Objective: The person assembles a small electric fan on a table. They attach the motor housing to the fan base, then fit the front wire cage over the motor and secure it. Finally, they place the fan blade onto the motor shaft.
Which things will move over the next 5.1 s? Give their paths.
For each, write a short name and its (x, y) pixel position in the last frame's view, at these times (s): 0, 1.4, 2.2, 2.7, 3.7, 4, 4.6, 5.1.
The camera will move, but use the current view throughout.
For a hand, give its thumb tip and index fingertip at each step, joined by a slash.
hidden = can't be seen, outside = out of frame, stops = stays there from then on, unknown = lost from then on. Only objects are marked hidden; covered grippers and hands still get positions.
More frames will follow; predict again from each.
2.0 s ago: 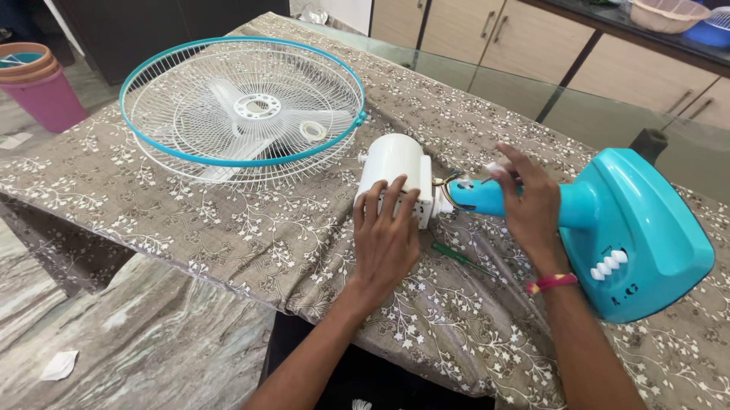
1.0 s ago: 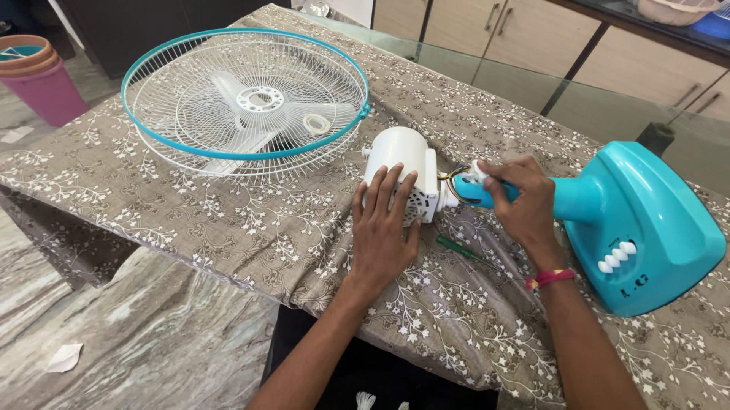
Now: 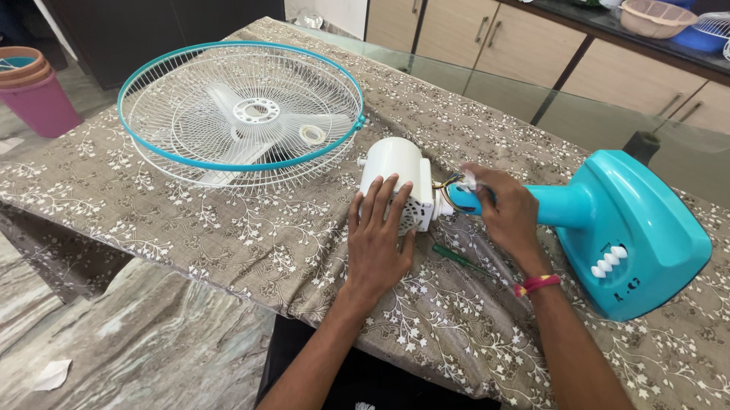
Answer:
right hand: (478, 188)/(466, 165) (474, 185)/(479, 161) (488, 172)/(489, 196) (469, 191)/(487, 176) (456, 189)/(460, 167) (449, 170)/(453, 162) (443, 187)/(432, 178) (435, 182)/(437, 168)

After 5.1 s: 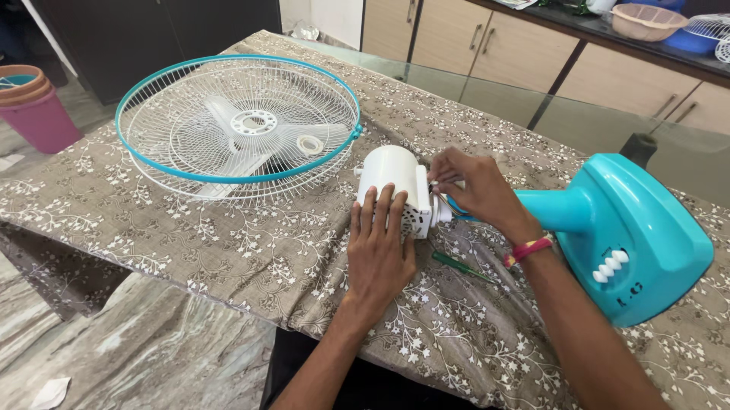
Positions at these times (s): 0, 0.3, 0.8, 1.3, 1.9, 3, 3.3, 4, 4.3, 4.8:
bundle of motor wires: (437, 191) (438, 198) (436, 194) (438, 197) (437, 197) (437, 198) (439, 205) (433, 208) (441, 211) (445, 211)
right hand: (435, 187)/(436, 174) (437, 191)/(433, 186) (435, 190)/(435, 171) (453, 194)/(436, 180) (432, 192)/(435, 181) (434, 191)/(439, 169) (433, 195)/(436, 173) (431, 213)/(435, 193) (450, 206)/(441, 197) (470, 186)/(460, 176)

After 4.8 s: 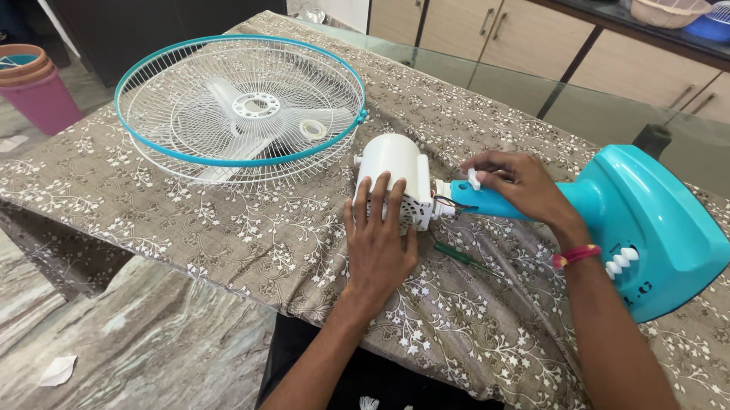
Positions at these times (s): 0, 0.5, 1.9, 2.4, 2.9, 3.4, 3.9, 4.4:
right hand: (476, 176)/(466, 166) (480, 160)/(485, 170) (464, 182)/(465, 172) (500, 156)/(492, 178) (458, 181)/(471, 163) (484, 185)/(458, 176) (494, 192)/(462, 173) (463, 182)/(468, 172)

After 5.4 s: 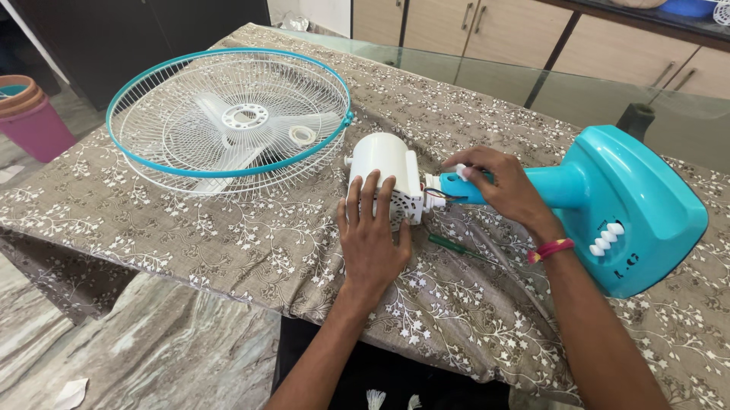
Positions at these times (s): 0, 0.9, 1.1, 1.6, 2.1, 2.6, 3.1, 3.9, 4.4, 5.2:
right hand: (463, 172)/(449, 164) (464, 156)/(455, 160) (464, 165)/(453, 159) (449, 189)/(454, 163) (468, 173)/(455, 158) (477, 182)/(445, 167) (465, 180)/(441, 160) (462, 186)/(450, 161) (454, 183)/(460, 160) (450, 182)/(457, 161)

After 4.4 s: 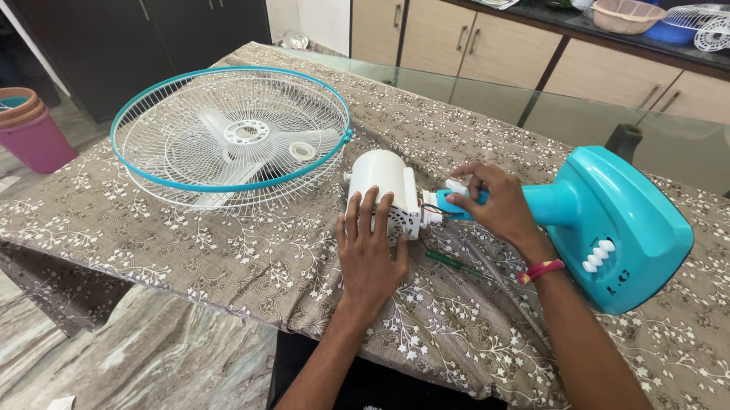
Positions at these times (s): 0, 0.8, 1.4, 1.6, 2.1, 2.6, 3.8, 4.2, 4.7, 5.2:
right hand: (451, 200)/(456, 178) (447, 199)/(454, 178) (454, 202)/(450, 176) (441, 204)/(450, 162) (476, 165)/(467, 163) (480, 161)/(472, 164) (482, 158)/(475, 169) (490, 154)/(482, 166) (480, 176)/(470, 167) (480, 197)/(459, 175)

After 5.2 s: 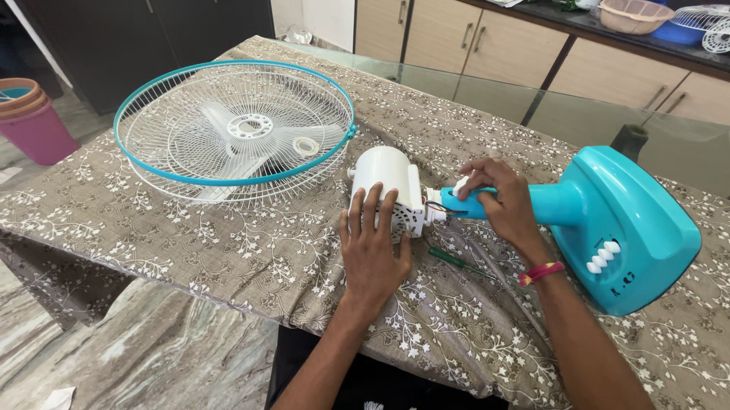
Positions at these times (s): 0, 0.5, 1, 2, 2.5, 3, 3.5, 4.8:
right hand: (486, 195)/(466, 174) (485, 170)/(479, 160) (479, 166)/(469, 164) (469, 174)/(470, 172) (456, 197)/(461, 175) (458, 194)/(458, 180) (464, 185)/(460, 172) (451, 192)/(467, 180)

